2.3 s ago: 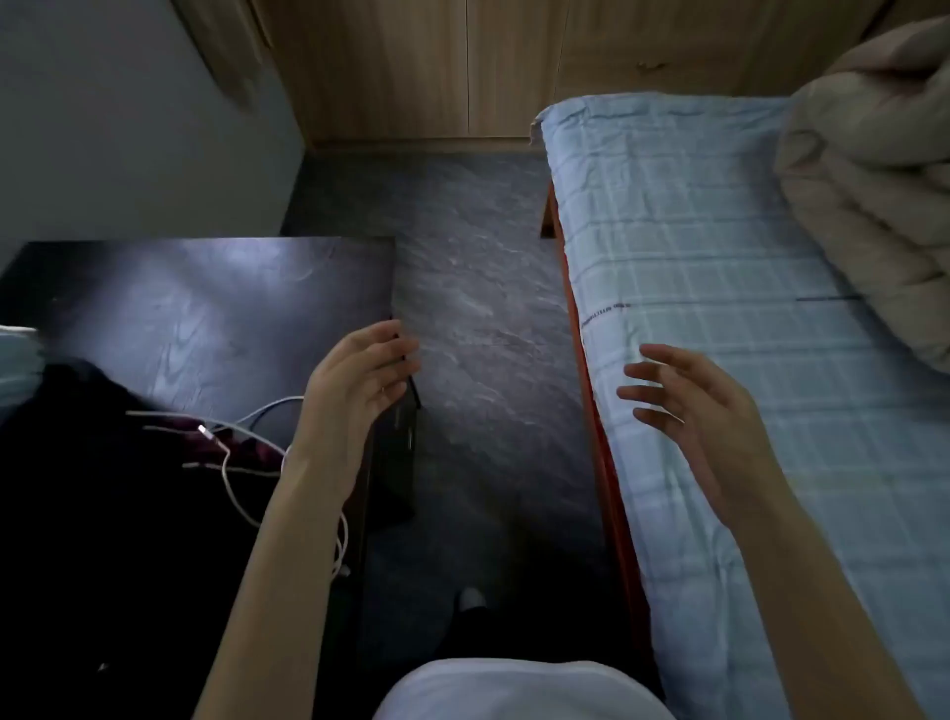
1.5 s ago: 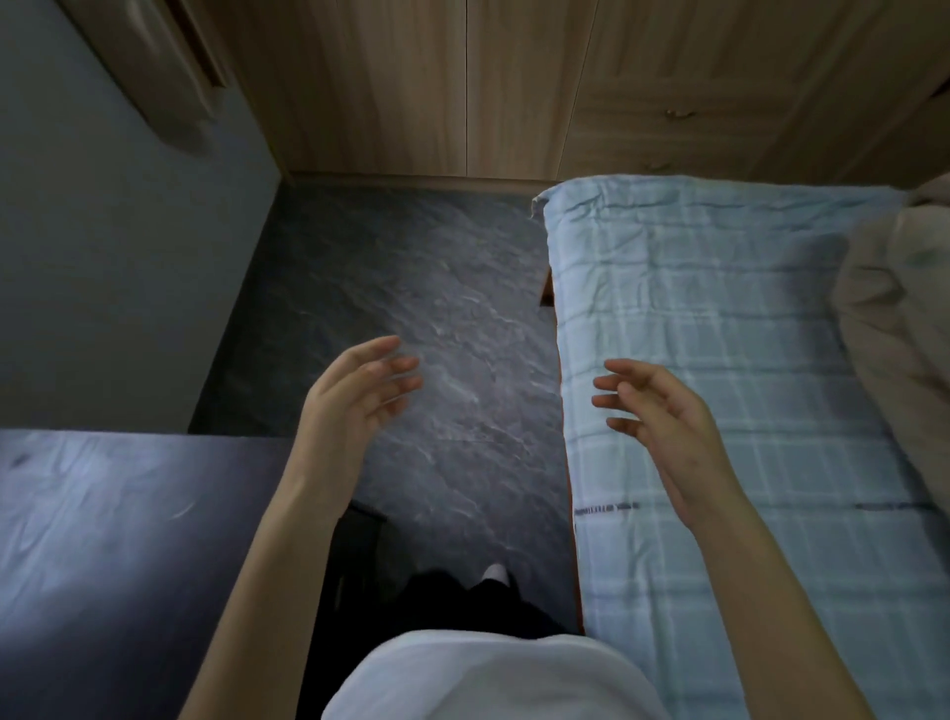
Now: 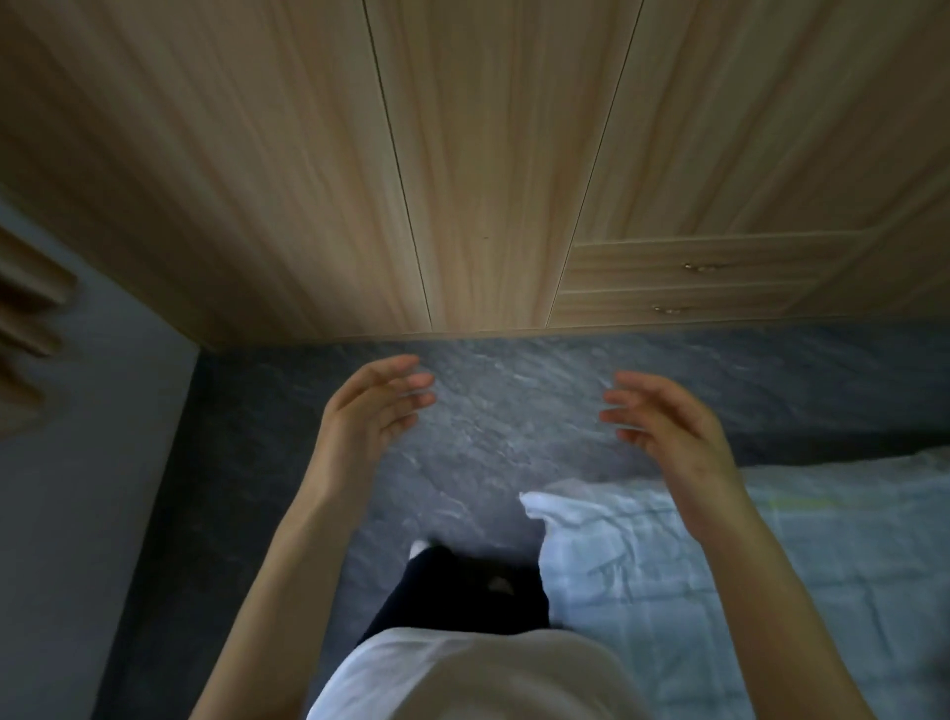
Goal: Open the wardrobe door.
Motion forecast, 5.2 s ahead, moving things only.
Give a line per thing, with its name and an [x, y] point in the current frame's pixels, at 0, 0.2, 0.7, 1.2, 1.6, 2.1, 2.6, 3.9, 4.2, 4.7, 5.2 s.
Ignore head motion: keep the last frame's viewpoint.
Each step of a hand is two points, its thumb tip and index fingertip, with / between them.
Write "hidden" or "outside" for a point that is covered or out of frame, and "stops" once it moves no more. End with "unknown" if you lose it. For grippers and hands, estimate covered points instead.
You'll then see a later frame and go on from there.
left hand: [404, 378]/[421, 360] [432, 301]/[447, 286] [500, 163]/[518, 153] [672, 129]/[690, 123] [806, 103]/[829, 97] outside outside outside outside outside outside
right hand: [623, 400]/[612, 380] [606, 334]/[595, 313] [630, 211]/[632, 192] [781, 204]/[789, 181] [919, 166]/[929, 143] outside outside outside outside outside outside

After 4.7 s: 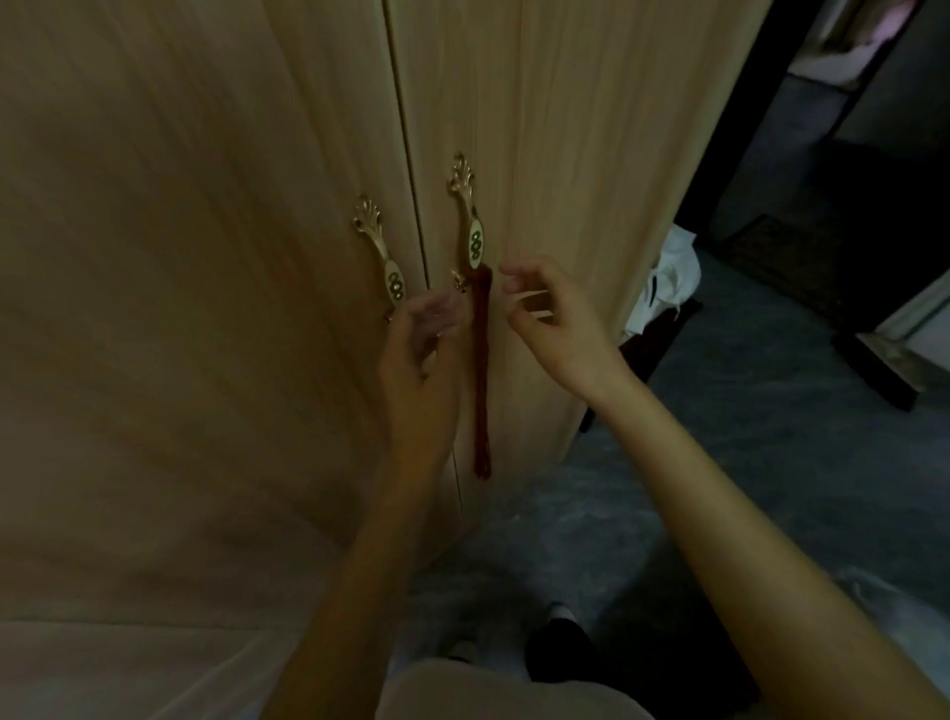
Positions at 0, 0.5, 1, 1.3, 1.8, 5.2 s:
wooden wardrobe door with red tassel: [557, 215] [581, 216] [590, 235] [616, 241] [693, 265] [736, 281]
left hand: [456, 323]/[455, 293] [479, 295]/[459, 248] [499, 308]/[460, 264] [525, 322]/[483, 279] [645, 363]/[588, 321] [879, 319]/[866, 276]
right hand: [507, 304]/[493, 269] [498, 282]/[477, 242] [483, 281]/[470, 240] [506, 295]/[491, 255] [604, 347]/[584, 301] [884, 341]/[870, 312]

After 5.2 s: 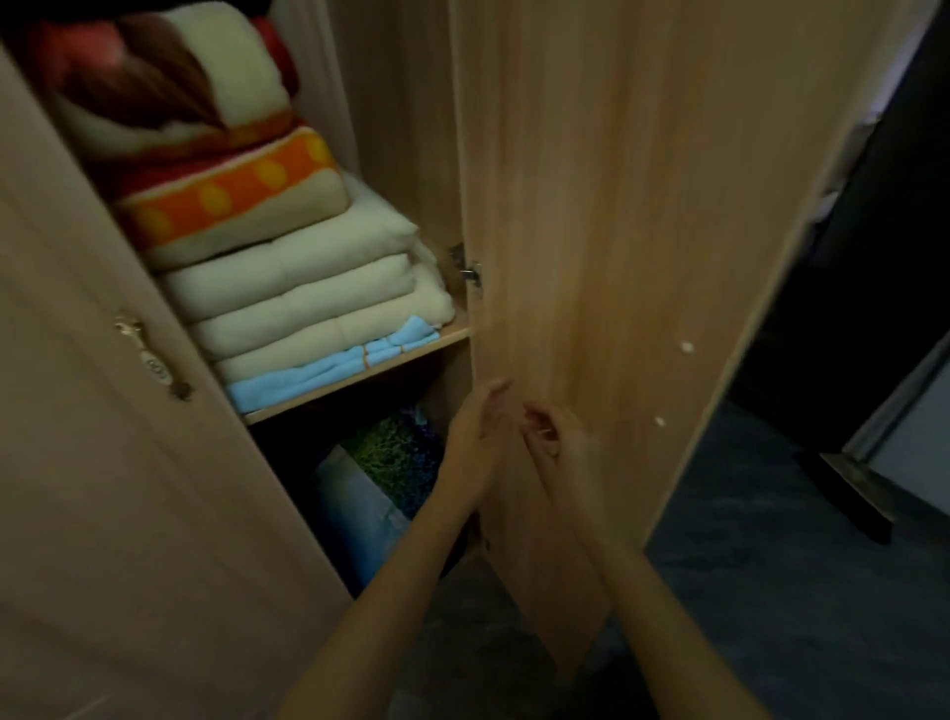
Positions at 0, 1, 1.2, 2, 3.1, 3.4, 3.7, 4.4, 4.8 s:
wooden wardrobe door with brass handle: [119, 475] [119, 475] outside [42, 419] outside outside outside outside outside
right hand: [526, 430]/[521, 407] [168, 352]/[179, 325] [164, 355]/[177, 307] [169, 410]/[168, 379] [109, 579]/[38, 551] [84, 637]/outside outside outside outside

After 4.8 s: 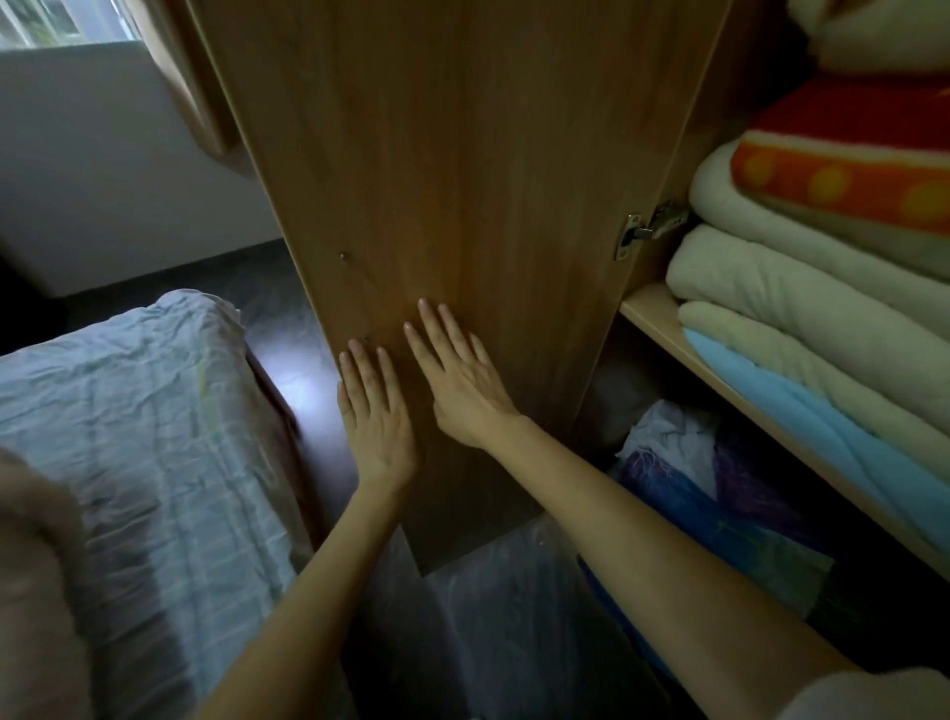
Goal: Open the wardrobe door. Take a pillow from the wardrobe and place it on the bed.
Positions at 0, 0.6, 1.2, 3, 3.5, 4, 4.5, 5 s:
wooden wardrobe door with brass handle: [460, 238] [459, 248] [485, 505] stops
blue pillow with colorful tree print: [772, 561] [772, 561] [772, 561] [772, 561] [727, 598] [713, 602] [660, 611] [619, 612]
left hand: [409, 405]/[369, 345] [411, 412]/[375, 350] [548, 523]/[535, 454] [642, 584]/[636, 568] [642, 571]/[636, 550] [624, 562]/[614, 560] [588, 541]/[587, 533] [607, 538]/[600, 531]
right hand: [445, 392]/[408, 322] [448, 396]/[419, 331] [612, 530]/[609, 473] unknown

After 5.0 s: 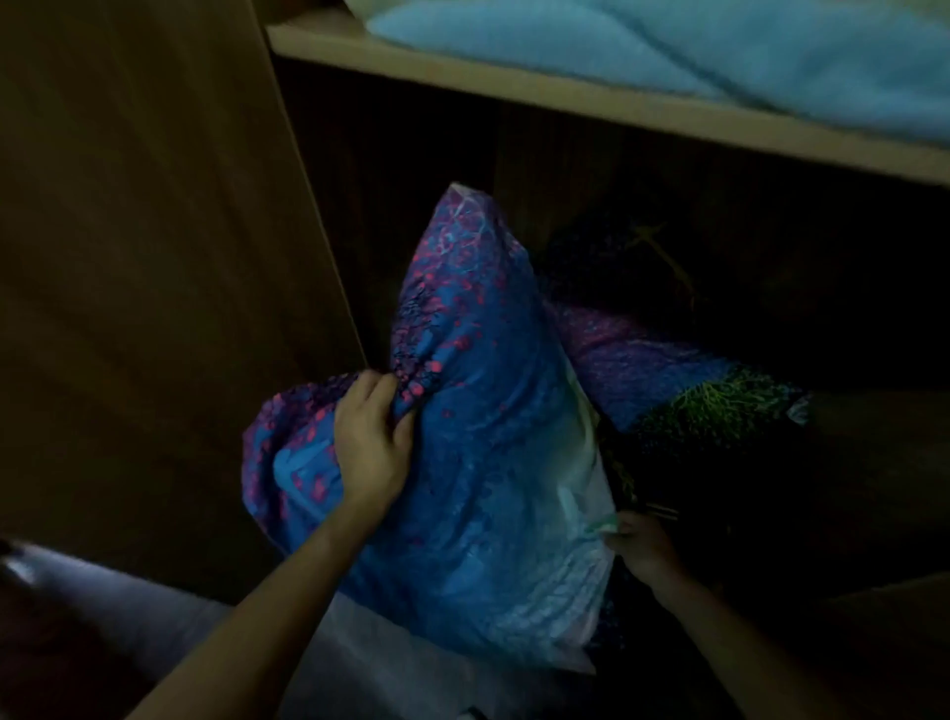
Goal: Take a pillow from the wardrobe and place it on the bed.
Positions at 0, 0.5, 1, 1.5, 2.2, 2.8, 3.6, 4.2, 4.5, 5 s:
blue pillow with colorful tree print: [482, 497] hidden hidden hidden hidden hidden hidden hidden outside outside
left hand: [415, 404]/[403, 401] [54, 399]/[76, 347] unknown
right hand: [604, 537]/[597, 531] [437, 636]/[436, 637] unknown

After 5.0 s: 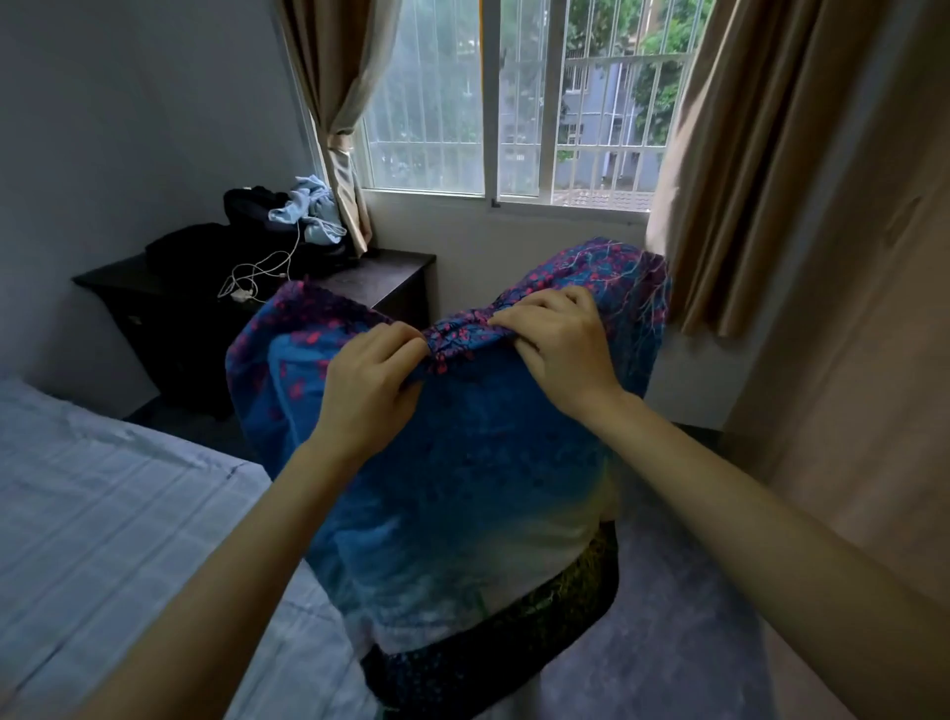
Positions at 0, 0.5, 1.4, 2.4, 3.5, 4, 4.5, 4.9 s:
blue pillow with colorful tree print: [460, 497] [448, 427] [500, 364] [324, 283] [58, 275] outside outside outside
left hand: [401, 371]/[416, 356] [394, 346]/[406, 334] [454, 299]/[455, 301] [261, 247]/[265, 235] outside outside outside outside
right hand: [524, 330]/[500, 319] [474, 318]/[458, 308] [483, 304]/[479, 297] [293, 229]/[288, 227] outside outside outside outside

